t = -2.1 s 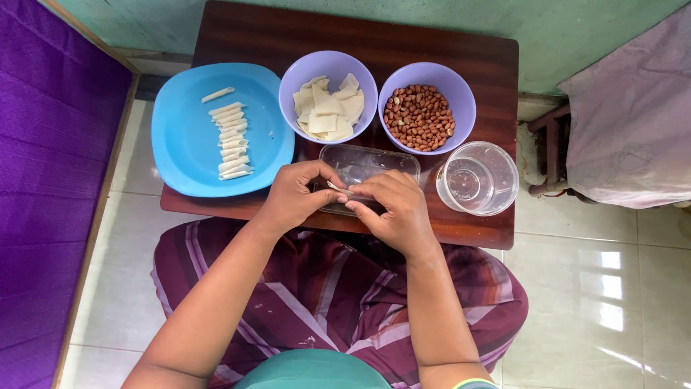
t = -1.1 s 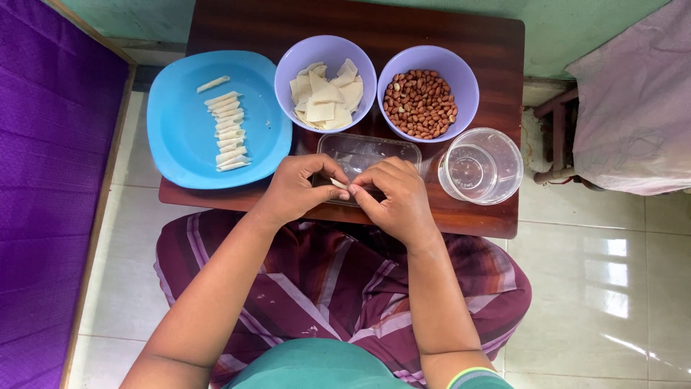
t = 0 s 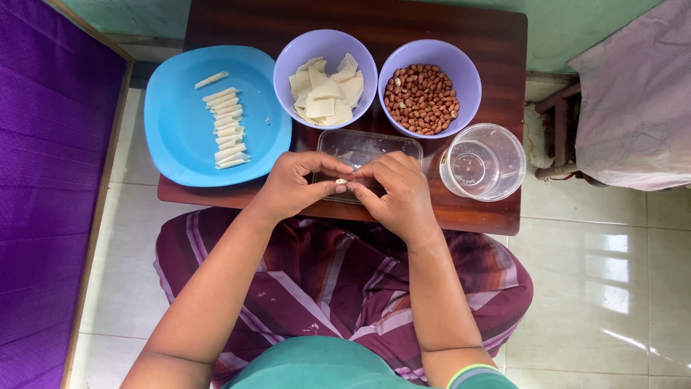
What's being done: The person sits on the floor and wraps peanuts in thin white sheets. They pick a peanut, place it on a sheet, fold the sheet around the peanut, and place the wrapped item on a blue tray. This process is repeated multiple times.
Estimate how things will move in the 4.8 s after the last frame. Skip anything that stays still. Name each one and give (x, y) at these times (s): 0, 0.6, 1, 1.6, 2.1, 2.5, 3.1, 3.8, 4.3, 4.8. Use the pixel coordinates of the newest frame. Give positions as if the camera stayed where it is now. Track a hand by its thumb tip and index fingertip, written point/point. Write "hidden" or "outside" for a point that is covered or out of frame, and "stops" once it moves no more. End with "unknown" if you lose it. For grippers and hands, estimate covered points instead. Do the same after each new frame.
left hand: (347, 190)/(347, 171) (348, 186)/(351, 169) (347, 184)/(349, 165) (345, 184)/(346, 163) (347, 183)/(347, 158) (349, 181)/(348, 158) (347, 180)/(346, 158) (345, 178)/(346, 159) stops

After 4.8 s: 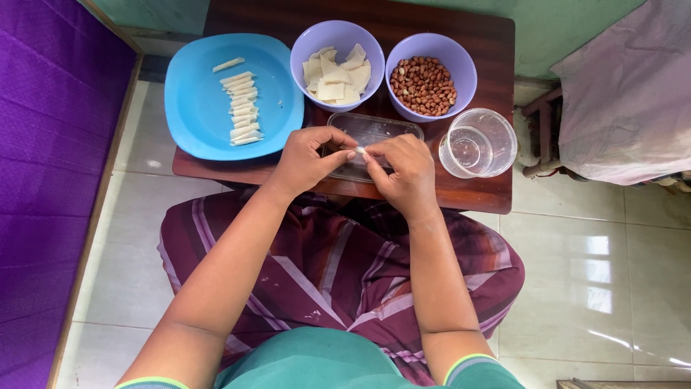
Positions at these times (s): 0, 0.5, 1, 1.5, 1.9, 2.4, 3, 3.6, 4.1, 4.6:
rolled white sheet wrapper: (360, 151) (359, 153) (364, 159) (365, 159) (365, 159) (359, 150) (366, 143) (275, 133) (231, 133) (225, 130)
left hand: (354, 155)/(355, 147) (357, 158)/(360, 146) (360, 163)/(364, 156) (362, 165)/(365, 158) (362, 164)/(364, 157) (358, 161)/(361, 145) (350, 159)/(353, 131) (199, 134)/(191, 132) (187, 121)/(176, 115) (218, 132)/(216, 127)
right hand: (365, 153)/(367, 153) (364, 156)/(367, 155) (363, 158)/(368, 157) (365, 160)/(370, 158) (364, 159)/(368, 158) (369, 152)/(371, 153) (373, 149)/(376, 147) (288, 136)/(292, 133) (247, 133)/(247, 130) (242, 122)/(245, 124)

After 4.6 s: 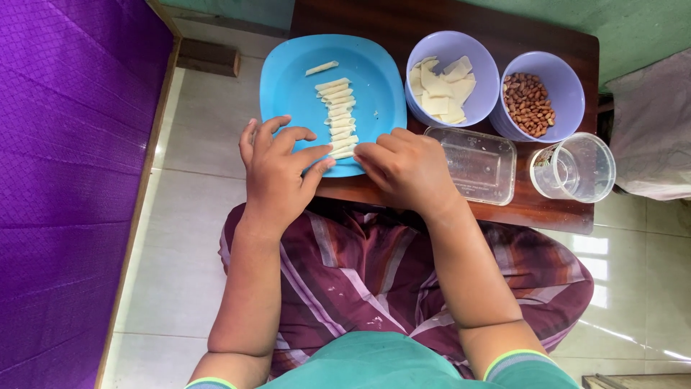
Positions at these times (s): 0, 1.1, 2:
left hand: (331, 155)/(328, 150) (326, 166)/(329, 164) (328, 176)/(331, 150)
right hand: (364, 149)/(365, 151) (361, 156)/(361, 157) (374, 175)/(365, 159)

